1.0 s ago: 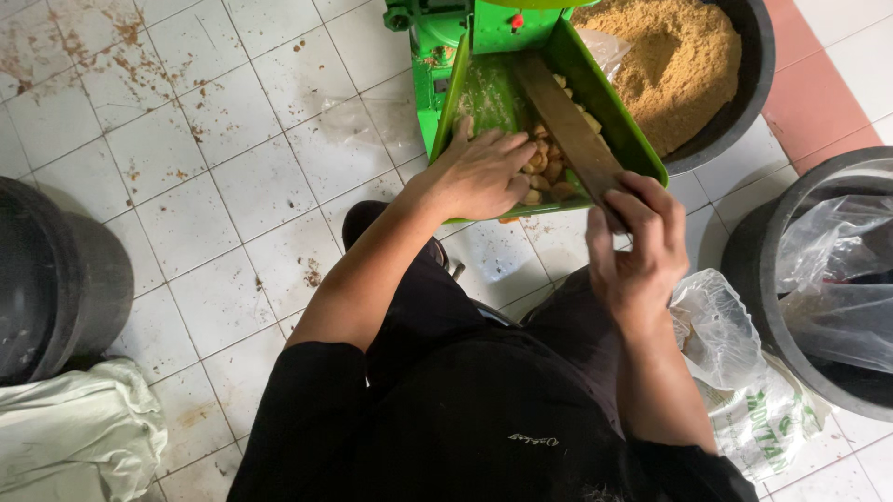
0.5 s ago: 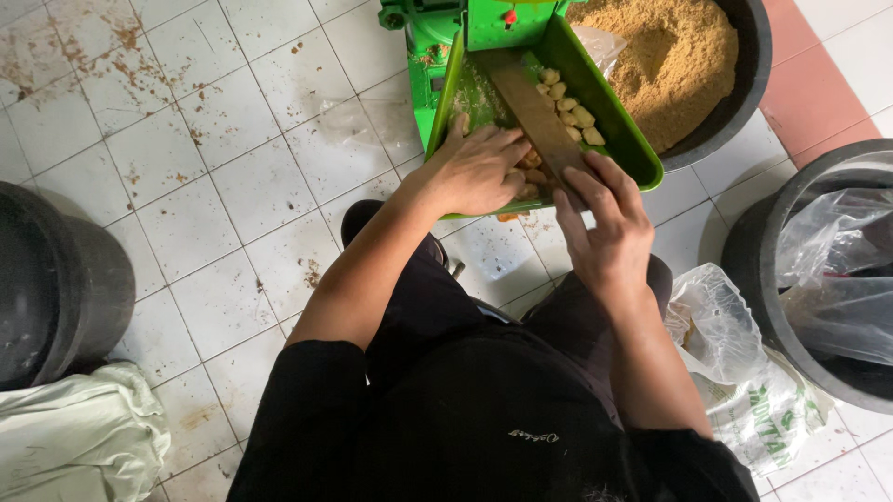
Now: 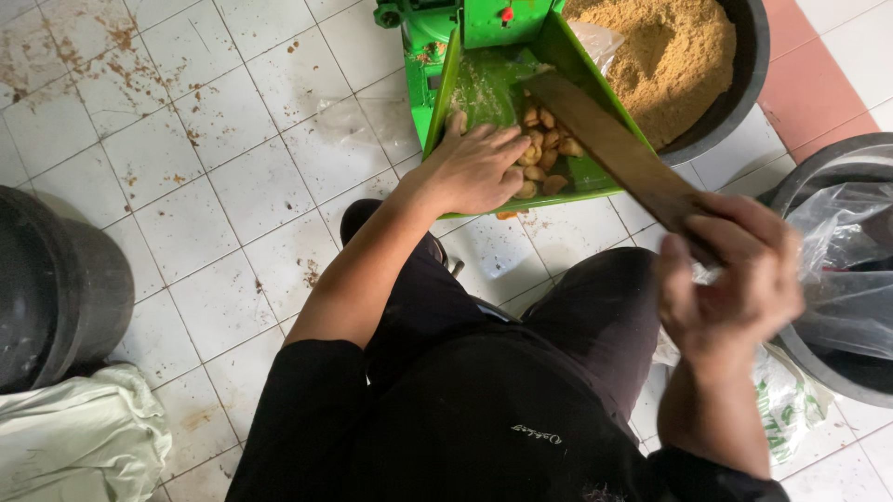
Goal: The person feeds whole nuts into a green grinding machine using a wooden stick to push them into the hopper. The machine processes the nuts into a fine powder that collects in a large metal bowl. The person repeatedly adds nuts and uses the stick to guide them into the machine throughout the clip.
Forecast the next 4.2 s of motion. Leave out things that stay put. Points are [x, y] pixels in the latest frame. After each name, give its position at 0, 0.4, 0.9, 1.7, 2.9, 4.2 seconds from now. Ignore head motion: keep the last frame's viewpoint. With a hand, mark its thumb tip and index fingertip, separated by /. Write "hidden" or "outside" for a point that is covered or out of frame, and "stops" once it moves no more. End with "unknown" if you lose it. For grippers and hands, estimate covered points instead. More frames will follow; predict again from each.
flat wooden stick: [624, 162] [608, 139] [587, 135] [639, 158] [717, 201] [526, 91]
pile of whole nuts: [543, 146] [544, 149] [538, 151] [531, 152] [523, 119] [499, 122]
left hand: [515, 173]/[522, 135] [514, 178]/[521, 138] [513, 177]/[521, 138] [503, 161]/[511, 122] [477, 158]/[477, 150] [499, 250]/[498, 201]
right hand: [669, 228]/[701, 223] [652, 203]/[673, 196] [614, 201]/[637, 190] [683, 227]/[711, 217] [861, 335]/[851, 326] [564, 91]/[559, 93]

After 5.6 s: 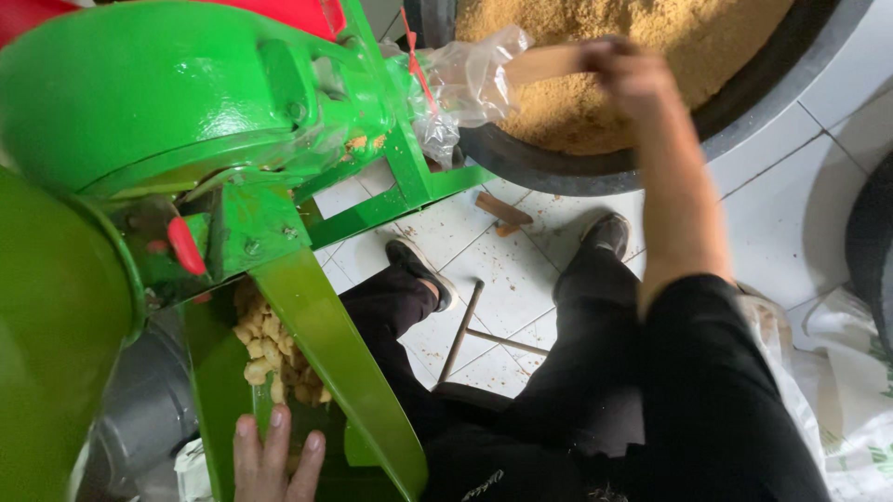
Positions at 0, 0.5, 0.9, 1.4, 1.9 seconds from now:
flat wooden stick: [530, 66] [583, 131] [562, 128] [643, 70] [689, 65]
left hand: [326, 481]/[313, 437] [310, 491]/[300, 461] [304, 476]/[296, 466] outside/[319, 456] outside/[325, 457]
right hand: [600, 48]/[591, 50] [648, 136]/[642, 121] [595, 125]/[601, 127] [668, 128]/[694, 113] [712, 180]/[736, 135]

